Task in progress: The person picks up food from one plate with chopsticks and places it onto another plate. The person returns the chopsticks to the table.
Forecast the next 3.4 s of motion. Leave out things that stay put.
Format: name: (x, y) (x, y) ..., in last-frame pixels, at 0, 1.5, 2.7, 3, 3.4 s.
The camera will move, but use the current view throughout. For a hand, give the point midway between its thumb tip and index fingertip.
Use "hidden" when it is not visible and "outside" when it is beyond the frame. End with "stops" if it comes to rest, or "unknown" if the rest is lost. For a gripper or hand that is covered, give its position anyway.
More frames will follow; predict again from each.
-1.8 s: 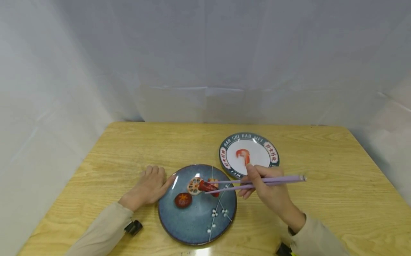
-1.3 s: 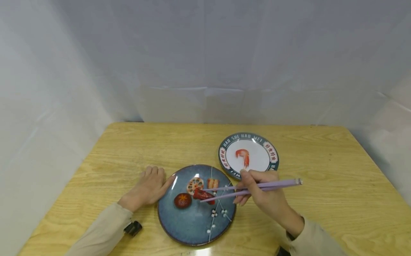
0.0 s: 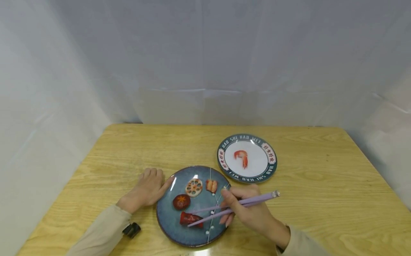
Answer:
purple chopsticks: (234, 206) (230, 208) (245, 191) (249, 186) (256, 177)
right hand: (216, 199) (213, 201) (227, 183) (231, 177) (238, 171)

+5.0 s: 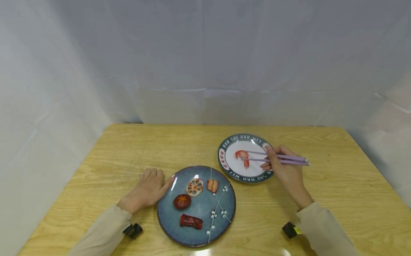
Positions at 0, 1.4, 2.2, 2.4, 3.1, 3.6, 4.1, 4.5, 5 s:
purple chopsticks: (275, 159) (276, 162) (276, 162) (275, 162) (275, 162) (274, 162) (273, 163) (271, 165) (270, 166)
orange shrimp: (243, 156) (244, 155) (241, 157) (240, 157) (236, 158) (233, 159) (231, 161) (227, 166) (224, 168)

